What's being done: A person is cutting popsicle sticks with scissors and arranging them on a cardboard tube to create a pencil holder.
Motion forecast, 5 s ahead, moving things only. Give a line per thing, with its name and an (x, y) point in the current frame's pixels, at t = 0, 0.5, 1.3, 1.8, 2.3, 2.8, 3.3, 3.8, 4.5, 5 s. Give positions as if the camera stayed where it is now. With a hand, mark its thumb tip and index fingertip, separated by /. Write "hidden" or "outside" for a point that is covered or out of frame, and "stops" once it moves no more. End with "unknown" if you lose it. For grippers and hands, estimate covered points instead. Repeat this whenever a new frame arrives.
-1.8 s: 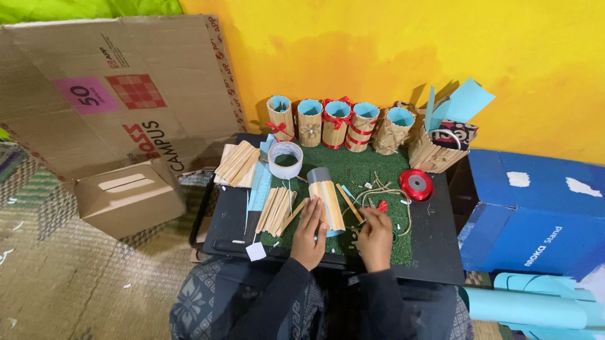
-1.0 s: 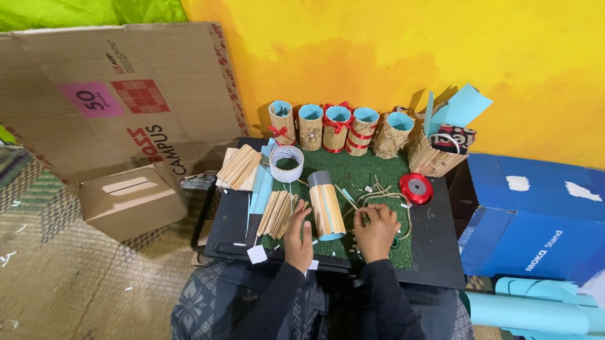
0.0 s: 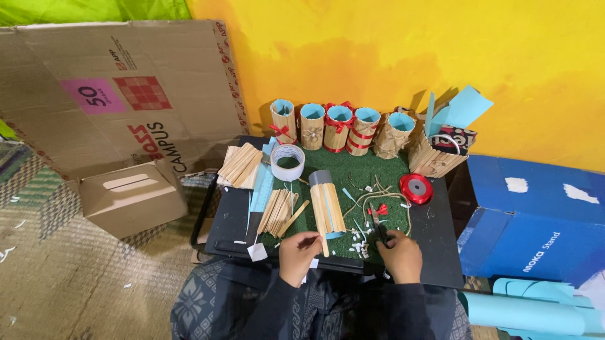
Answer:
scissors with black and green handles: (380, 230) (395, 234) (365, 252) (339, 273) (327, 281) (336, 288) (332, 298) stops
wooden popsicle stick: (321, 232) (325, 211) (326, 210) (322, 217) (319, 238) (326, 243) (321, 240) (324, 240) stops
left hand: (321, 240)/(323, 237) (325, 220)/(324, 211) (327, 219)/(326, 211) (321, 227)/(320, 219) (316, 244)/(317, 235) (324, 254)/(323, 244) (321, 250)/(319, 241) (323, 251)/(323, 243) (326, 250)/(325, 242) (328, 252)/(327, 243)
right hand: (378, 244)/(388, 233) (391, 248)/(400, 228) (363, 258)/(357, 248) (331, 286)/(338, 259) (320, 295)/(324, 269) (329, 299)/(329, 272) (327, 318)/(329, 283) (329, 319)/(329, 285) (331, 321)/(330, 286) (331, 325)/(332, 287)

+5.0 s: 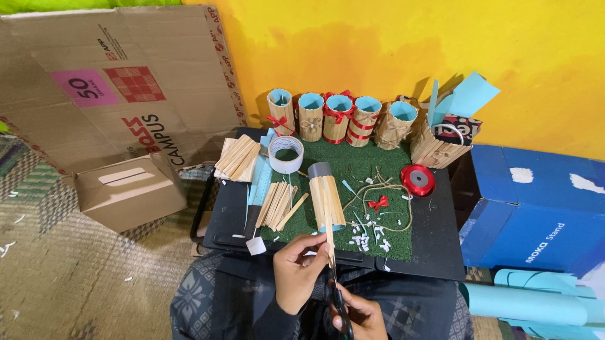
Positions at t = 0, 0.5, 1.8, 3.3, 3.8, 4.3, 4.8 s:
scissors with black and green handles: (337, 296) (338, 298) (336, 305) (332, 309) (334, 308) stops
wooden popsicle stick: (329, 235) (330, 237) (327, 240) (324, 250) stops
left hand: (329, 246)/(329, 237) (329, 246)/(328, 238) (327, 230)/(326, 224) (324, 240)/(323, 239) (325, 239)/(324, 244) (323, 236)/(320, 243) (317, 224)/(316, 234)
right hand: (333, 318)/(334, 280) (330, 320)/(334, 282) (332, 332)/(330, 291) (332, 335)/(323, 292) (328, 324)/(325, 287) (330, 326)/(326, 289) (333, 328)/(325, 288)

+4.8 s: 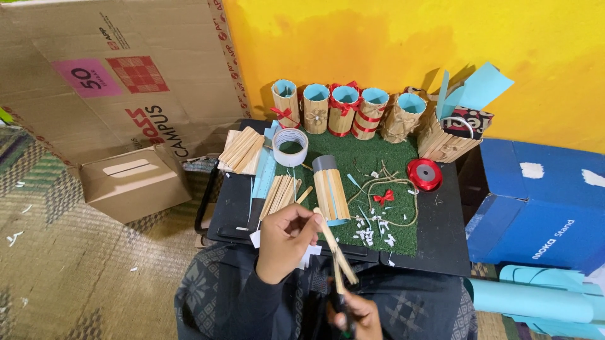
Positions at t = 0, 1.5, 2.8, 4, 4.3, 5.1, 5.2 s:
scissors with black and green handles: (341, 302) (336, 290) (376, 246) (352, 256) (365, 250) (339, 300) (340, 302)
wooden popsicle stick: (332, 244) (325, 251) (329, 190) (338, 240) (343, 234) (327, 247) (328, 247)
left hand: (322, 217)/(320, 227) (309, 220)/(307, 236) (322, 162)/(324, 168) (336, 210)/(321, 220) (344, 224)/(337, 214) (325, 230)/(326, 234) (324, 230)/(326, 234)
right hand: (336, 320)/(328, 281) (337, 312)/(325, 282) (367, 255)/(379, 235) (350, 266)/(360, 240) (349, 261)/(360, 239) (338, 320)/(329, 284) (339, 322)/(329, 286)

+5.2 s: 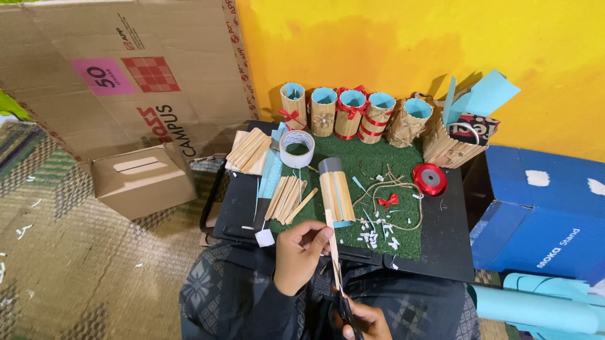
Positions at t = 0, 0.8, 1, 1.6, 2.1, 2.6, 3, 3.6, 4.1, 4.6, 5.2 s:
scissors with black and green handles: (344, 303) (345, 311) (350, 307) (350, 307) (357, 307) (369, 250) (381, 243) hidden hidden hidden hidden
wooden popsicle stick: (334, 247) (341, 258) (346, 261) (349, 259) (354, 259) (320, 220) (310, 228) hidden hidden hidden hidden
bunch of wooden stick offcuts: hidden hidden hidden hidden hidden hidden hidden hidden (291, 69) (294, 88) (292, 85)
left hand: (331, 230)/(332, 234) (339, 241)/(337, 254) (344, 243)/(342, 257) (345, 245)/(342, 260) (349, 248)/(348, 263) (316, 209)/(318, 213) (310, 212)/(301, 218) (302, 181)/(291, 196) (308, 175)/(298, 189) (303, 176)/(294, 190) (305, 179)/(294, 191)
right hand: (342, 323)/(333, 288) (337, 332)/(341, 298) (346, 330)/(337, 304) (337, 327)/(343, 294) (345, 325)/(339, 299) (362, 262)/(372, 241) (401, 245)/(394, 247) (293, 87)/(299, 95) (297, 49)/(294, 55) (292, 71)/(296, 69) (290, 92)/(291, 95)

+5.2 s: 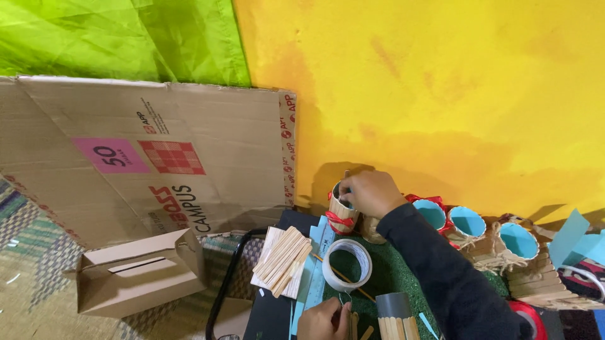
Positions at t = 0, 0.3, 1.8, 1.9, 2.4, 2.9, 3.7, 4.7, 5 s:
popsicle stick holder with small red bow: (342, 210) (342, 210) (342, 210) (342, 210) (342, 210) (342, 210) (342, 212) (342, 221) (339, 226)
bunch of wooden stick offcuts: (351, 192) (350, 191) hidden hidden (352, 187) (349, 187) hidden hidden (351, 231)
left hand: (351, 303)/(338, 321) (352, 303)/(339, 320) (353, 304)/(340, 321) (354, 303)/(340, 321) (353, 300)/(339, 320) (354, 300)/(340, 320) (351, 302)/(340, 321) (346, 298)/(335, 316) (339, 295)/(336, 281)
right hand: (344, 195)/(344, 197) (357, 175)/(356, 177) (337, 195)/(337, 188) (337, 191)/(340, 189) (362, 176)/(354, 173) (352, 178)/(350, 165) (351, 188)/(355, 196) (358, 236)/(362, 228) (356, 246)/(355, 241)

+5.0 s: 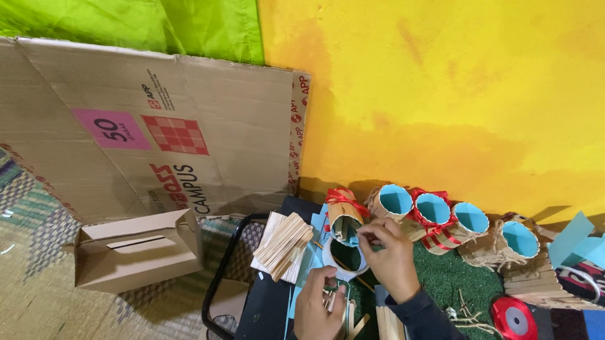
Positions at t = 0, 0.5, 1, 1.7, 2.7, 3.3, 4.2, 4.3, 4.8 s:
wooden popsicle stick: (351, 319) (351, 319) (351, 319) (351, 319) outside hidden hidden hidden outside
gray tube covered with popsicle sticks: (389, 317) (389, 317) (389, 317) (389, 317) (389, 317) (393, 320) (405, 336) (408, 339) outside
popsicle stick holder with small red bow: (344, 215) (348, 213) (349, 210) (349, 209) (368, 224) stops
left hand: (340, 284)/(337, 271) (343, 286)/(341, 274) (343, 286)/(342, 278) (343, 288)/(342, 281) outside/(391, 336) outside/(414, 321) (409, 339)/(411, 320) outside/(412, 322) outside
right hand: (359, 237)/(359, 232) (363, 236)/(359, 230) (370, 235)/(365, 230) (364, 232)/(371, 234) outside outside outside outside outside

